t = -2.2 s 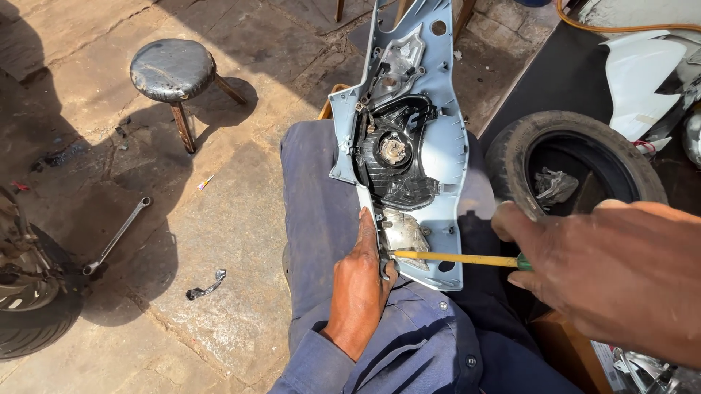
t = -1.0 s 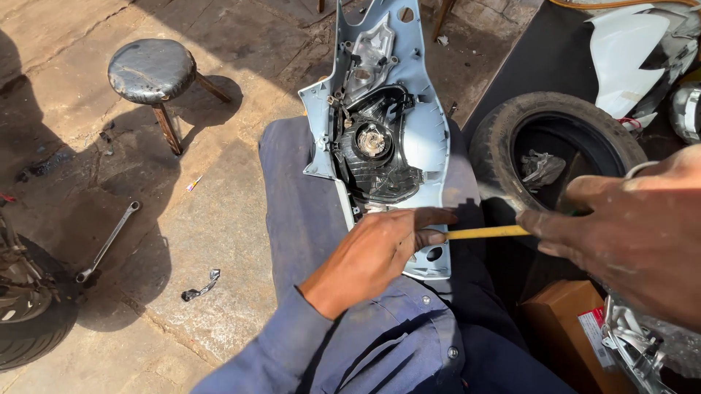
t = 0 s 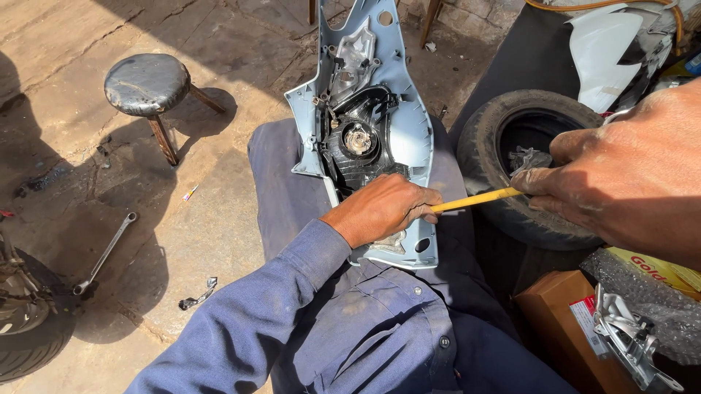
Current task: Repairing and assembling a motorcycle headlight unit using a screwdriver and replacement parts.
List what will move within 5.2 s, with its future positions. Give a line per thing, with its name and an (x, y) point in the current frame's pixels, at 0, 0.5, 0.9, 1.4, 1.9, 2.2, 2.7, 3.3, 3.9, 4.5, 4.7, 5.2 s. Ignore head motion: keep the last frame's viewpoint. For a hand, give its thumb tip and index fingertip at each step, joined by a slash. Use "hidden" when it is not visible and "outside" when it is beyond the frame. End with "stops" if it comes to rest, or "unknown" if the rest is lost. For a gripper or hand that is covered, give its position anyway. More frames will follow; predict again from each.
screwdriver with green handle and yellow shaft: (506, 194) (517, 206) (507, 194) (507, 206) (502, 205) (494, 205) (463, 213) (454, 218) (434, 224) (436, 219) (441, 221) (479, 159)
light blue motorcycle headlight housing: (366, 138) (368, 139) (363, 139) (363, 137) (367, 139) (362, 144) (346, 137) stops
left hand: (437, 216)/(440, 208) (448, 224)/(449, 209) (454, 209)/(457, 202) (459, 213)/(470, 206) (476, 221)/(489, 206) (472, 217)/(477, 205) (554, 294)/(561, 193) (573, 253)/(558, 211) (543, 230)/(528, 218) (578, 234)/(561, 195) (559, 232)/(549, 212) (460, 182)/(467, 164)
right hand: (549, 210)/(527, 178) (546, 222)/(572, 191) (575, 221)/(552, 183) (590, 222)/(554, 186) (581, 221)/(564, 182) (563, 217)/(584, 194) (532, 201)/(558, 200) (468, 238)/(464, 134) (441, 270)/(440, 168) (445, 220)/(459, 134) (478, 212)/(483, 145) (516, 194)/(497, 158)

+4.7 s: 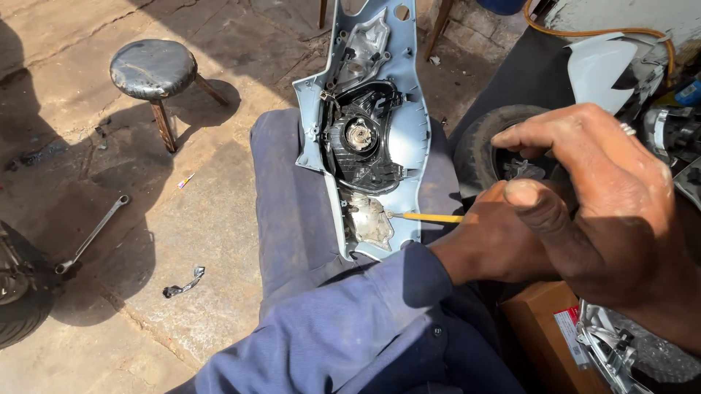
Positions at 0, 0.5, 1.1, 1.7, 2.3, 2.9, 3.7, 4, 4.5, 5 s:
screwdriver with green handle and yellow shaft: (458, 219) (497, 161) (398, 156) (386, 162) (387, 163) (367, 172) hidden hidden hidden hidden
light blue motorcycle headlight housing: (366, 135) (366, 135) (380, 134) (380, 137) (382, 137) (386, 135) (417, 118) stops
left hand: (568, 239)/(558, 219) (480, 180)/(486, 165) (365, 174)/(357, 171) (360, 177)/(354, 175) (359, 176)/(354, 172) (360, 179)/(360, 169) (451, 189)/(421, 146) (451, 213)/(450, 153) (446, 195)/(447, 139) (450, 200)/(425, 126)
right hand: (512, 200)/(512, 142) (531, 197)/(513, 162) (462, 149)/(448, 140) (441, 145)/(436, 140) (432, 147)/(432, 136) (421, 161)/(421, 146) (334, 136)/(335, 85) (336, 165)/(333, 108) (325, 153)/(308, 94) (300, 163)/(283, 88)

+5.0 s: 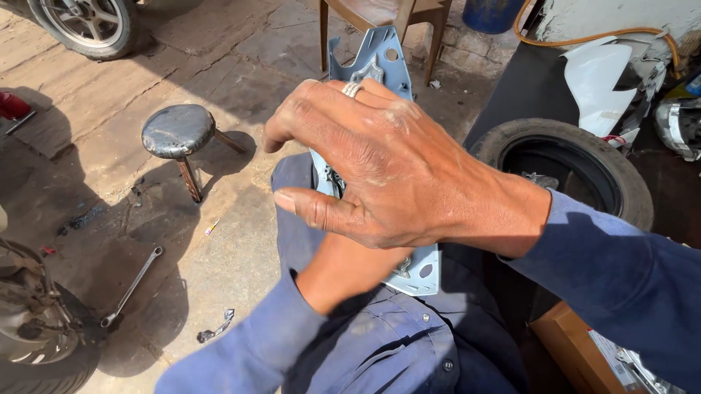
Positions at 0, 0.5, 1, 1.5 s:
left hand: (438, 229)/(407, 162) (422, 226)/(414, 168) (406, 207)/(385, 160) (415, 207)/(413, 165)
right hand: (281, 218)/(263, 156) (264, 212)/(252, 160) (267, 182)/(264, 135) (348, 136)/(357, 104)

